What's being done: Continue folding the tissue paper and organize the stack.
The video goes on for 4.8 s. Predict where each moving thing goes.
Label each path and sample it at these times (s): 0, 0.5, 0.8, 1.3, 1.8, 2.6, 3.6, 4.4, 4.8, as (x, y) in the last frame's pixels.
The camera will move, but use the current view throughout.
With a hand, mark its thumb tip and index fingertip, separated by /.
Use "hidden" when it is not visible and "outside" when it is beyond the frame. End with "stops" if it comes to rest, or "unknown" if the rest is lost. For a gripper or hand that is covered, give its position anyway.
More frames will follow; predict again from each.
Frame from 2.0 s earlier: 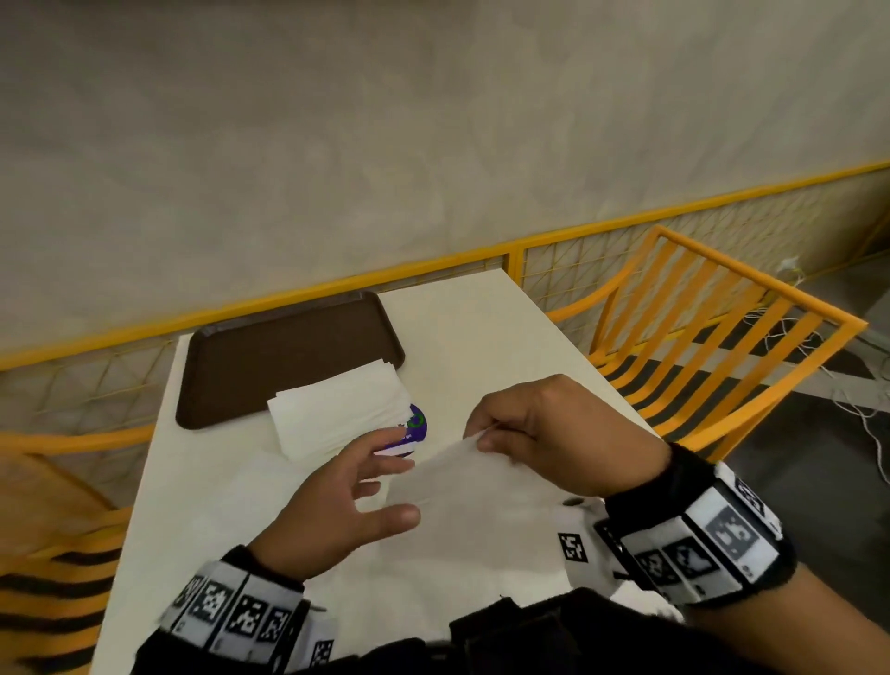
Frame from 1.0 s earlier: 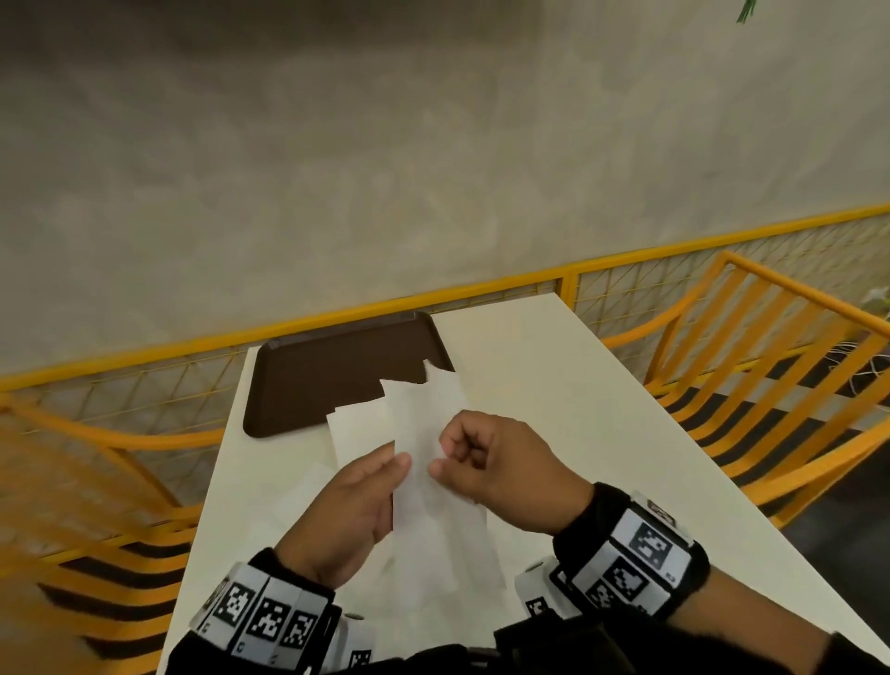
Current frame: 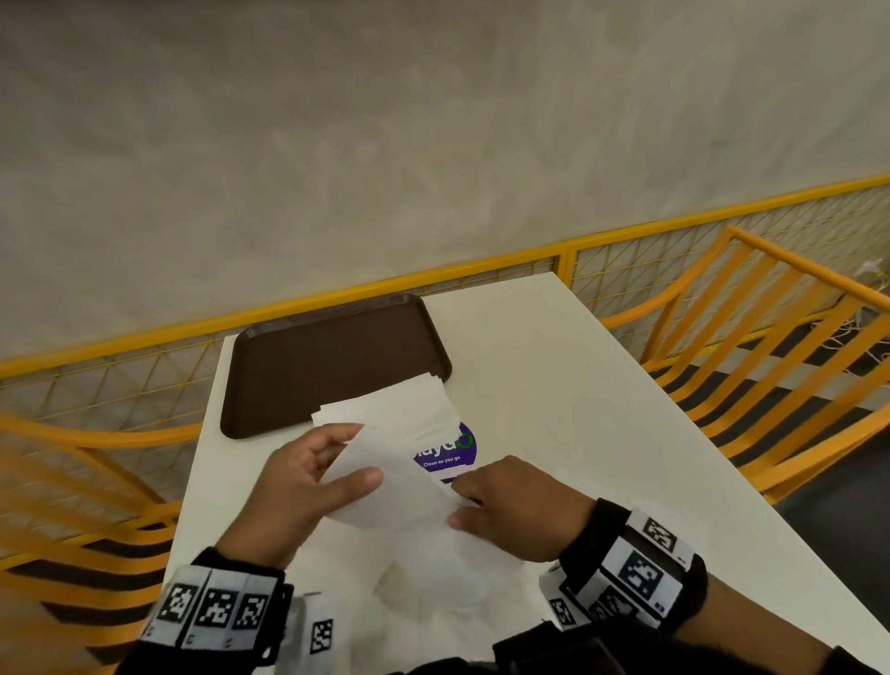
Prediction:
white tissue sheet: (414, 508) (403, 455) (383, 392) (397, 403) (413, 414) stops
white tissue sheet: hidden hidden hidden (536, 539) (537, 544) (552, 539) (476, 396) (446, 431) (451, 441)
left hand: (386, 489)/(374, 433) (343, 445)/(346, 439) (334, 424)/(333, 430) (341, 422)/(326, 442) (358, 543)/(352, 544) (366, 600)/(358, 600) (406, 417)/(413, 401) (370, 418)/(376, 393) (351, 422)/(364, 416)
right hand: (448, 509)/(484, 519) (504, 478)/(501, 495) (562, 493)/(555, 504) (590, 546)/(620, 494) (599, 541)/(606, 532) (618, 471)/(625, 479) (553, 308)/(571, 309) (533, 394)/(519, 379) (528, 397)/(523, 412)

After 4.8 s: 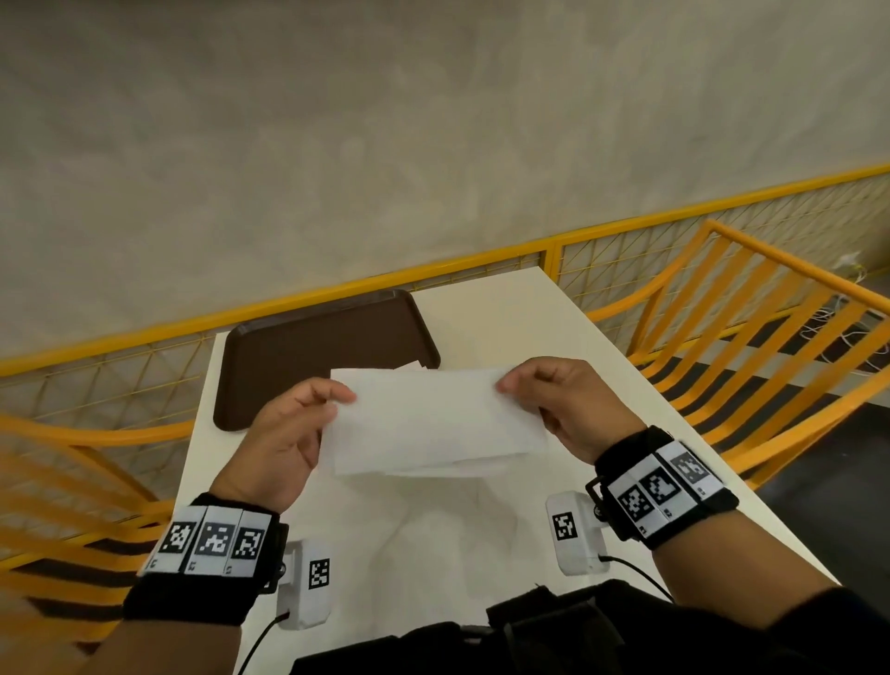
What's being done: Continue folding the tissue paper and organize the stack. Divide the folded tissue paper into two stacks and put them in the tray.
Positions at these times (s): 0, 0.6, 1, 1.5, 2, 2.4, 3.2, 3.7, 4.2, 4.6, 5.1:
white tissue sheet: (435, 420) (433, 424) (428, 409) (422, 409) (430, 464) (432, 454) (403, 426) (375, 406) stops
white tissue sheet: hidden hidden hidden hidden hidden hidden hidden (535, 454) (535, 454) (533, 444) (511, 432)
left hand: (338, 401)/(351, 396) (346, 397)/(328, 369) (328, 379)/(337, 378) (332, 378)/(335, 389) (407, 386)/(422, 412) (408, 395)/(407, 410) (352, 434)/(355, 438) (333, 412)/(324, 434) (342, 482)/(322, 481) (370, 517)/(358, 520) (429, 477)/(406, 453)
right hand: (507, 377)/(502, 391) (491, 393)/(488, 374) (501, 368)/(514, 370) (507, 352)/(519, 351) (449, 381)/(459, 371) (443, 378)/(462, 366) (488, 412)/(484, 414) (537, 474)/(533, 481) (573, 466)/(623, 453) (566, 422)/(581, 438) (502, 392)/(526, 406)

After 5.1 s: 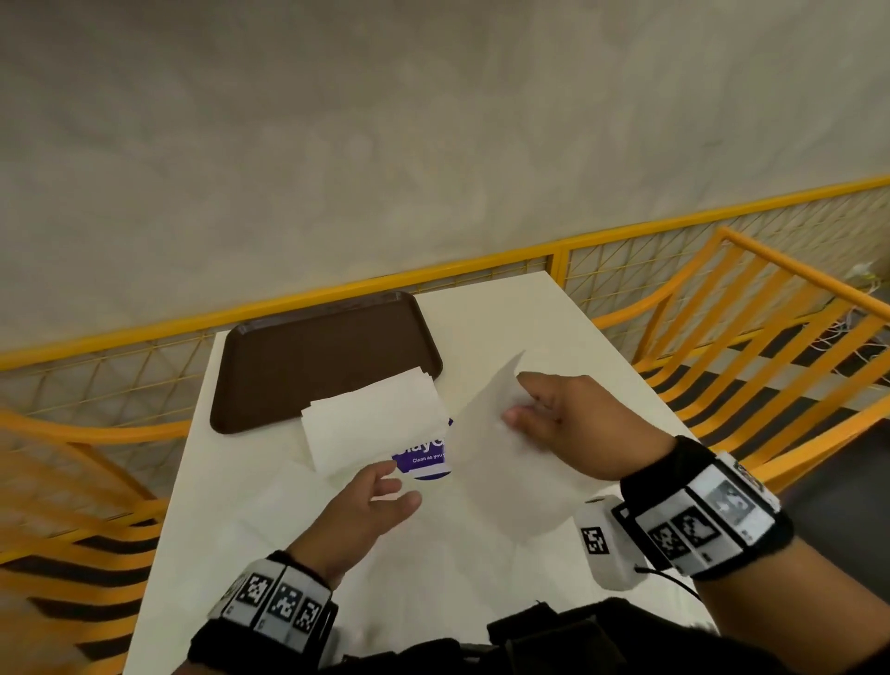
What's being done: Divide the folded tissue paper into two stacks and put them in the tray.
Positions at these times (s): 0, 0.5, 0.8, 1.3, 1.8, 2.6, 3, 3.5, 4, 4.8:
white tissue sheet: (515, 452) (466, 433) (454, 426) (435, 467) (418, 464) (374, 417) stops
white tissue sheet: (299, 526) (299, 526) (299, 526) (299, 526) (299, 526) (299, 526) (299, 526) (263, 565) (235, 588) outside
left hand: (427, 494)/(405, 466) (381, 469)/(376, 437) (389, 465)/(383, 424) (332, 436)/(353, 431) (339, 470)/(347, 432) (318, 450)/(306, 427) (296, 596)/(293, 576) (280, 664)/(274, 634) (288, 635)/(254, 589) (266, 599)/(270, 529)
right hand: (505, 409)/(531, 424) (531, 389)/(524, 391) (528, 403)/(516, 391) (533, 406)/(536, 423) (502, 439)/(498, 431) (536, 481)/(530, 482) (372, 535)/(383, 505) (360, 525)/(362, 526) (354, 491)/(369, 489) (418, 528)/(412, 517)

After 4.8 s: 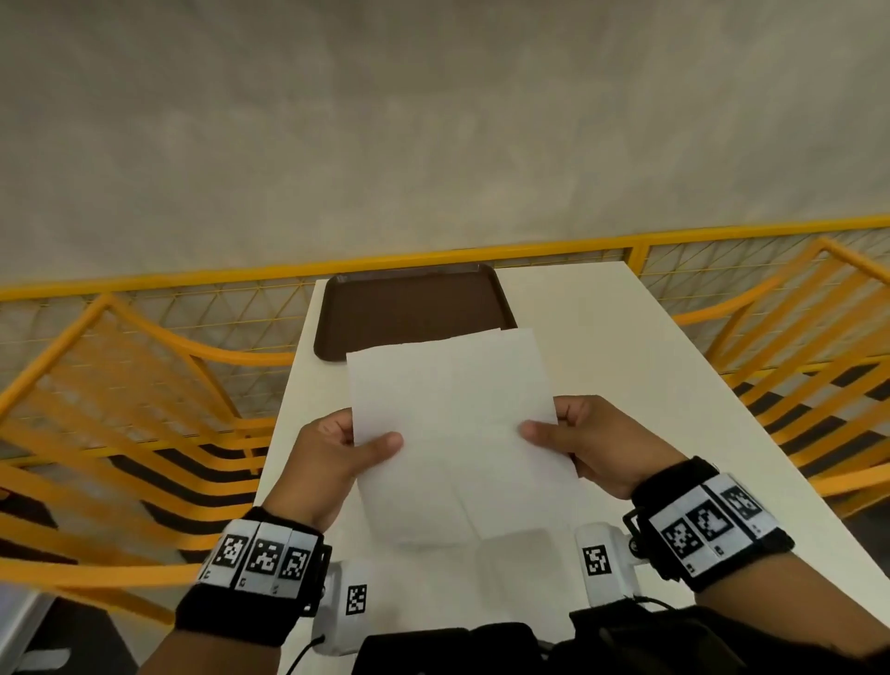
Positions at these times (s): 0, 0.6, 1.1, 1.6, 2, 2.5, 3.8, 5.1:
white tissue sheet: (459, 437) (443, 460) (457, 435) (471, 334) (483, 327) (541, 293) (541, 293) hidden
white tissue sheet: (655, 481) (655, 481) (655, 481) (655, 481) (655, 481) (644, 476) (556, 337) (490, 334)
left hand: (410, 446)/(397, 412) (363, 432)/(375, 428) (404, 446)/(403, 425) (414, 377)/(415, 375) (417, 374)/(413, 372) (440, 412)/(426, 406) (440, 358)/(450, 328) (410, 374)/(431, 348)
right hand: (520, 427)/(511, 424) (538, 418)/(510, 409) (523, 420)/(527, 417) (579, 410)/(576, 406) (616, 432)/(613, 428) (659, 470)/(675, 457) (586, 370)/(569, 355) (615, 500)/(628, 490)

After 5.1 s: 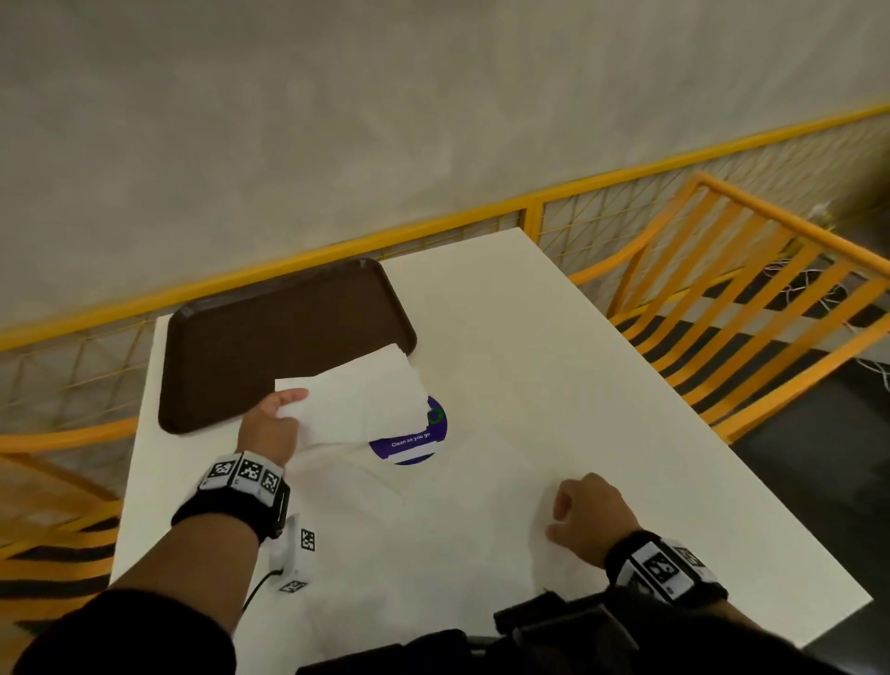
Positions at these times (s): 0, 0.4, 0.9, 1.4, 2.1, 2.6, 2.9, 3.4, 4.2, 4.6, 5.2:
white tissue sheet: (350, 404) (341, 398) (277, 432) (277, 432) (277, 432) (277, 432) hidden hidden hidden hidden hidden
white tissue sheet: (487, 529) (487, 529) (499, 482) (448, 440) (391, 514) (350, 472) (316, 415) (293, 422) stops
white tissue sheet: hidden hidden hidden hidden hidden hidden (381, 550) (381, 550) (394, 519) (413, 481) (421, 468)
left hand: (287, 434)/(309, 394) (274, 441)/(292, 398) (372, 420)/(344, 369) (391, 434)/(389, 407) (319, 445)/(325, 446) (303, 468)/(323, 442) (268, 444)/(291, 403) (319, 454)/(319, 433) (390, 448)/(365, 451) (313, 452)/(329, 429) (325, 481)/(331, 457)
right hand: (548, 527)/(559, 516) (551, 526)/(557, 487) (540, 434)/(537, 444) (527, 396)/(519, 354) (527, 420)/(502, 433) (494, 434)/(476, 430) (504, 451)/(488, 449) (502, 467)/(490, 469) (427, 532)/(415, 462) (459, 421)/(449, 407) (487, 419)/(472, 420)

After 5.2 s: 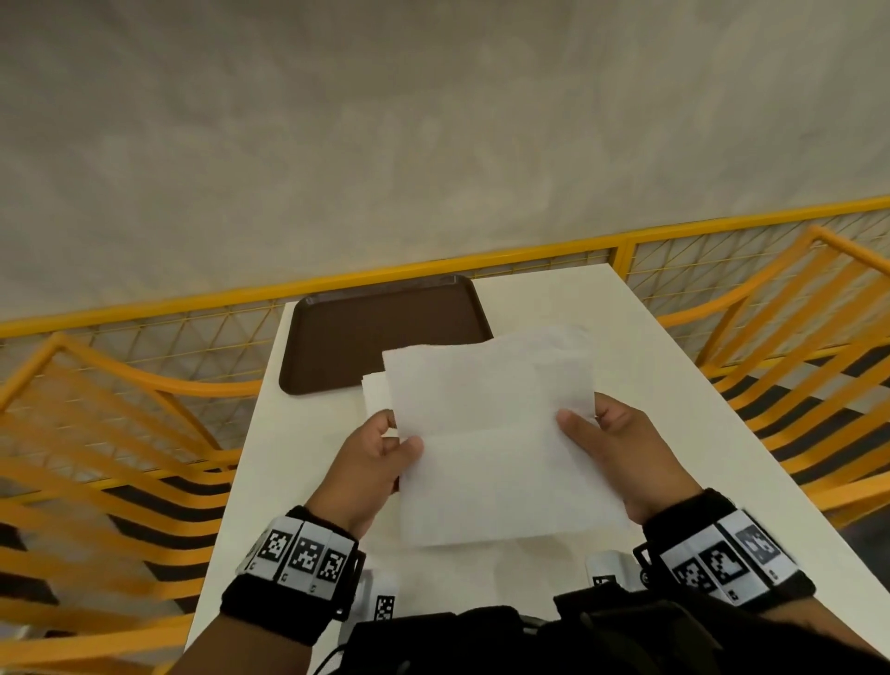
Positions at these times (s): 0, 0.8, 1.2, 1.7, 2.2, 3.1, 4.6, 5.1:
white tissue sheet: (498, 440) (476, 457) (446, 412) (434, 386) (429, 396) (429, 396) hidden hidden
white tissue sheet: hidden hidden hidden (508, 555) (508, 555) (508, 537) (423, 464) (428, 460)
left hand: (416, 438)/(423, 419) (398, 431)/(398, 412) (386, 429)/(408, 400) (387, 422)/(399, 391) (391, 566)/(376, 539) (401, 569)/(365, 510) (366, 491)/(357, 447) (337, 456)/(347, 443)
right hand: (561, 411)/(547, 410) (538, 443)/(551, 440) (546, 448)/(543, 442) (582, 533)/(586, 508) (568, 584)/(558, 562) (552, 501)/(551, 500) (506, 432)/(509, 440) (523, 498)/(501, 448)

